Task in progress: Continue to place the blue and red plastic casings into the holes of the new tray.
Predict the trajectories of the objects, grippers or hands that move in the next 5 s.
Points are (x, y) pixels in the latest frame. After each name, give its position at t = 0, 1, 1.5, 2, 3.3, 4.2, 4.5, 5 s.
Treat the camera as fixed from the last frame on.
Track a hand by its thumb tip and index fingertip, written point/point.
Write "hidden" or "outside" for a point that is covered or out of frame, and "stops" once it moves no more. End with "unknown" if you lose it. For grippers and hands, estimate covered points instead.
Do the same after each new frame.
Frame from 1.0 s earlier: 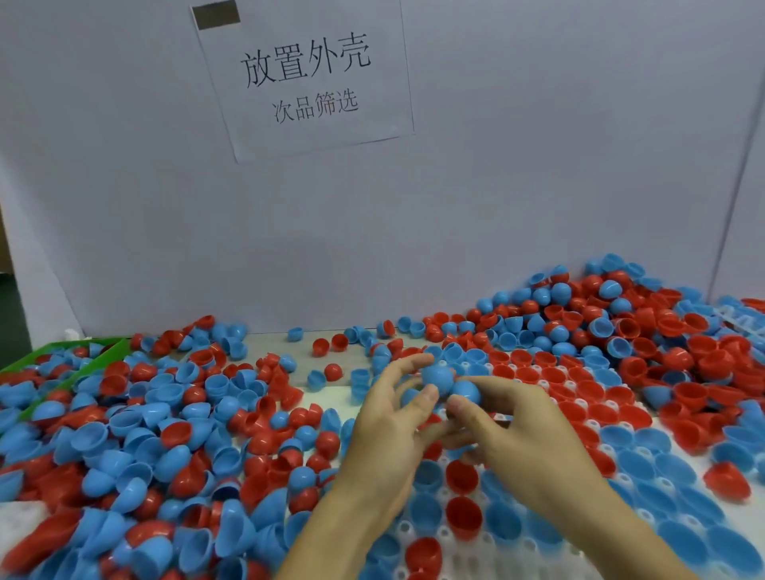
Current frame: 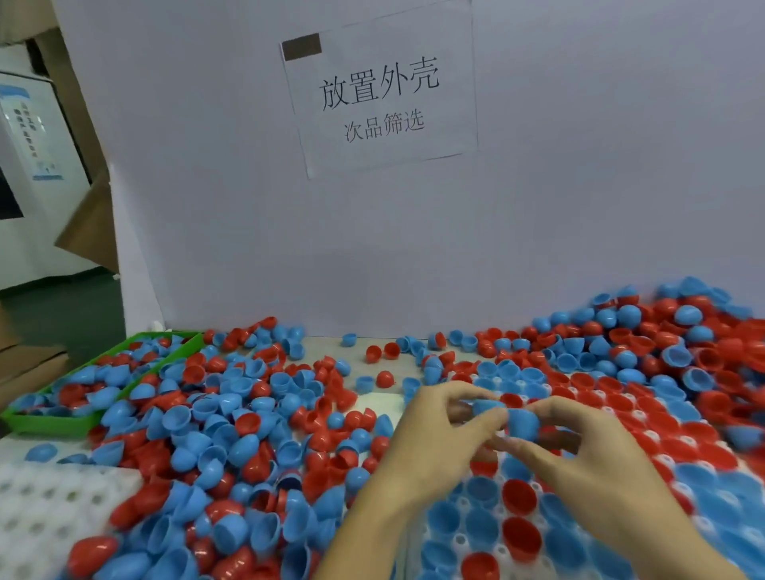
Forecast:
blue plastic casing: (488, 413) (522, 450) (526, 511) (530, 579) stops
blue plastic casing: (522, 423) (532, 493) (522, 579) outside hidden hidden hidden hidden
handful of blue and red casings: hidden hidden hidden hidden hidden (466, 450) (465, 462) (450, 447)
red plastic casing: hidden hidden hidden hidden hidden (468, 499) (472, 515) (456, 501)
blue plastic casing: hidden hidden hidden hidden hidden (465, 410) (479, 409) (498, 394)
left hand: (507, 403)/(500, 390) (511, 437)/(523, 410) unknown
right hand: (496, 440)/(506, 426) (516, 477)/(518, 484) unknown

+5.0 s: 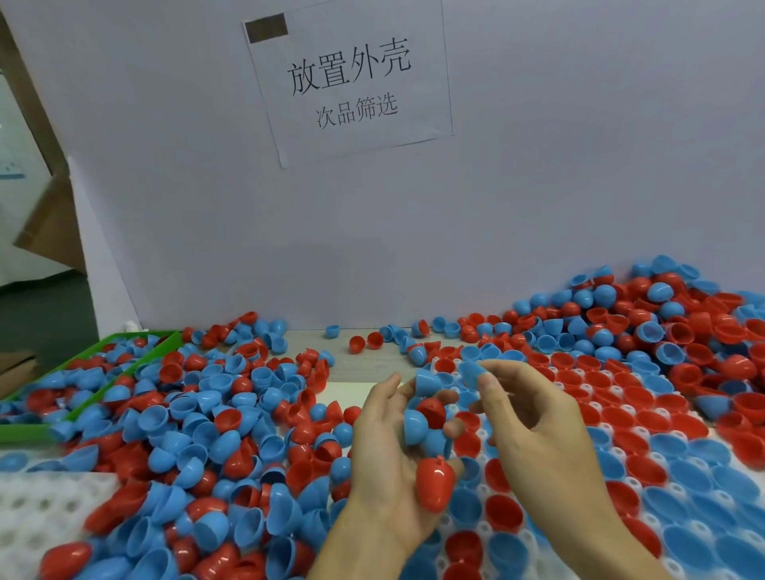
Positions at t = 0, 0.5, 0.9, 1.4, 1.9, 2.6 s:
handful of blue and red casings: (428, 431) (394, 428) (379, 426) (408, 430) stops
red plastic casing: (434, 483) (410, 467) (424, 433) (420, 435) (401, 429) (379, 420)
left hand: (412, 369)/(452, 376) (401, 391)/(418, 395) (381, 390)/(391, 388) (410, 378)/(420, 384) (423, 394)/(439, 396) (397, 384)/(432, 376)
right hand: (477, 371)/(464, 370) (410, 454)/(411, 389) (429, 435)/(413, 406) (404, 445)/(391, 414) (419, 421)/(404, 398) (487, 372)/(464, 362)

